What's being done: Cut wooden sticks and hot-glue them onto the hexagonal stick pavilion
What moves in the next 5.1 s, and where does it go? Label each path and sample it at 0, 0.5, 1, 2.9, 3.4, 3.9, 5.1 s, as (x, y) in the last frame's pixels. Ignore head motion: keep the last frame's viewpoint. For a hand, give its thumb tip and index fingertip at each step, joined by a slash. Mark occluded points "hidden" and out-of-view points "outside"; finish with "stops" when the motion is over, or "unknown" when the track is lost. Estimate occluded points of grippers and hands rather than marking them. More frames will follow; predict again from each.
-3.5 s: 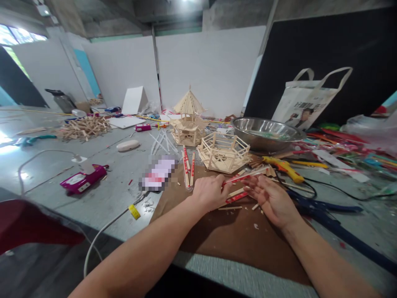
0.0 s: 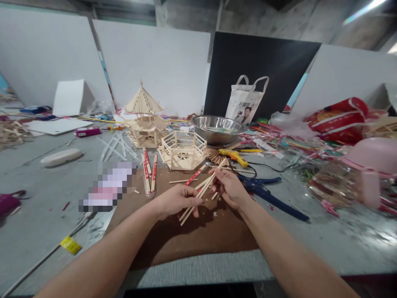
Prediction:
dark blue cutting shears: (264, 190) (264, 190) (264, 190) (264, 190) (257, 188) hidden (213, 178)
wooden chopstick: (202, 191) (201, 191) (200, 195) (189, 175) (187, 164) (182, 156) (198, 159)
wooden chopstick: (204, 193) (202, 193) (202, 196) (214, 176) stops
left hand: (204, 200)/(200, 208) (204, 201)/(202, 207) (204, 207)/(201, 211) (190, 178)/(197, 178) (187, 173)/(185, 176) (181, 168)/(181, 171) (187, 174)/(191, 178)
right hand: (216, 170)/(211, 174) (208, 178)/(206, 179) (207, 179)/(204, 179) unknown

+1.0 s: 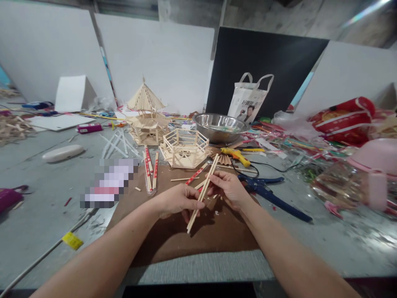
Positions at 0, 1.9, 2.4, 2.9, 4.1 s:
dark blue cutting shears: (265, 190) (265, 190) (260, 187) hidden (216, 176)
wooden chopstick: (202, 194) (192, 174) (189, 162) (185, 154) (201, 157)
wooden chopstick: (204, 195) (216, 175) stops
left hand: (206, 206)/(203, 210) (193, 176)/(200, 176) (189, 171)/(187, 174) (183, 166)/(183, 169) (190, 172)/(193, 177)

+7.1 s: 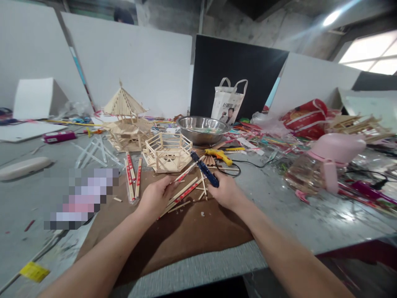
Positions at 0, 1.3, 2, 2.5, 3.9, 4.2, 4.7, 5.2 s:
dark blue cutting shears: (207, 171) (207, 172) (206, 173) (206, 175) (206, 188) (204, 190) (205, 190) (211, 180)
wooden chopstick: (185, 173) (183, 175) (182, 175) (182, 179) (179, 185) (177, 188) (178, 188) (176, 177)
left hand: (176, 184)/(178, 184) (178, 184)/(181, 186) (176, 182)/(172, 191) (178, 183)/(173, 196) (177, 191)/(176, 199) (175, 193)/(175, 198) (175, 193)/(173, 199) (171, 183)/(169, 190)
right hand: (210, 184)/(209, 182) (210, 185)/(208, 178) (208, 186)/(205, 175) (208, 188)/(205, 175) (206, 198)/(210, 203) (203, 200)/(209, 203) (204, 201)/(209, 203) (209, 190)/(211, 194)

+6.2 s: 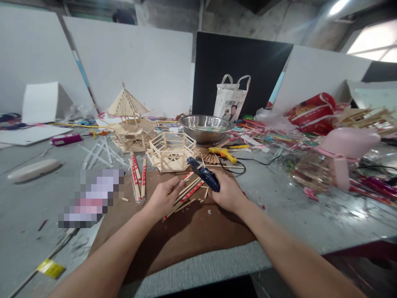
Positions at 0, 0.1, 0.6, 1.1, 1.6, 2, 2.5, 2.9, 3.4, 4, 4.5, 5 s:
dark blue cutting shears: (207, 176) (207, 176) (208, 176) (207, 177) (209, 179) (207, 178) (208, 179) (208, 179) (209, 182) (208, 179) (210, 192) (210, 192)
wooden chopstick: (185, 180) (185, 180) (185, 180) (185, 177) (184, 180) (183, 181) (183, 180) (184, 181) (186, 185) (186, 179) (186, 188) (187, 188)
left hand: (184, 184)/(180, 194) (184, 184)/(181, 193) (184, 185)/(183, 192) (183, 183)/(183, 183) (184, 184)/(180, 193) (184, 184)/(184, 186) (185, 184)/(186, 187) (187, 185)/(188, 190) (189, 186)/(188, 197) (187, 184)/(184, 193) (185, 193)/(184, 200) (185, 192)/(184, 199)
right hand: (212, 189)/(207, 172) (212, 188)/(207, 172) (212, 189)/(208, 175) (211, 190)/(209, 181) (213, 190)/(208, 177) (212, 190)/(210, 183) (212, 192)/(207, 176) (213, 192)/(208, 173) (216, 195)/(207, 173) (213, 193)/(214, 194) (211, 204)/(216, 206) (210, 203)/(216, 206)

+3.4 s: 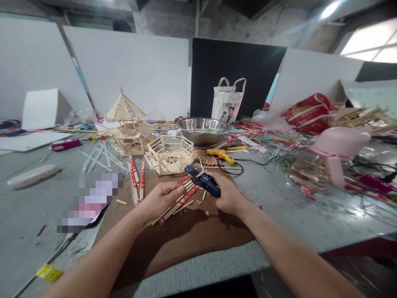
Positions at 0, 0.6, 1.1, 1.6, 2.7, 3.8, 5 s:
dark blue cutting shears: (207, 183) (205, 181) (207, 193) (208, 194) (209, 193) (200, 180) (201, 181)
left hand: (185, 188)/(185, 199) (184, 186)/(181, 195) (183, 195)/(182, 202) (183, 194)/(182, 201) (181, 191)/(180, 196) (179, 184)/(177, 193) (181, 183)/(184, 184)
right hand: (213, 196)/(204, 175) (210, 194)/(211, 196) (208, 205)/(213, 207) (207, 204)/(213, 207) (210, 204)/(213, 207) (208, 194)/(201, 176) (207, 194)/(204, 185)

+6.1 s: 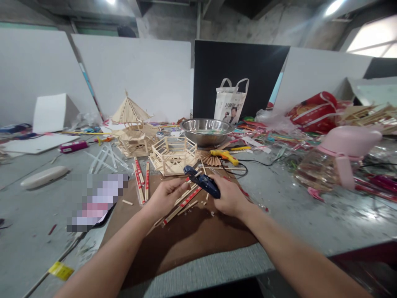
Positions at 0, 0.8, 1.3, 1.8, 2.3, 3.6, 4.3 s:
dark blue cutting shears: (205, 183) (205, 182) (205, 184) (206, 186) (211, 195) (211, 166) (204, 183)
wooden chopstick: (183, 185) (185, 183) (183, 186) (180, 193) (186, 192) (185, 173) (187, 180)
left hand: (188, 186)/(188, 194) (188, 186)/(187, 190) (188, 185)/(178, 198) (187, 187)/(176, 200) (186, 194)/(188, 198) (179, 180)/(182, 182) (186, 185)/(187, 189)
right hand: (212, 195)/(206, 180) (212, 195)/(210, 188) (213, 195)/(205, 181) (213, 197)/(208, 189) (213, 205)/(218, 211) (214, 179)/(211, 168) (211, 195)/(203, 179)

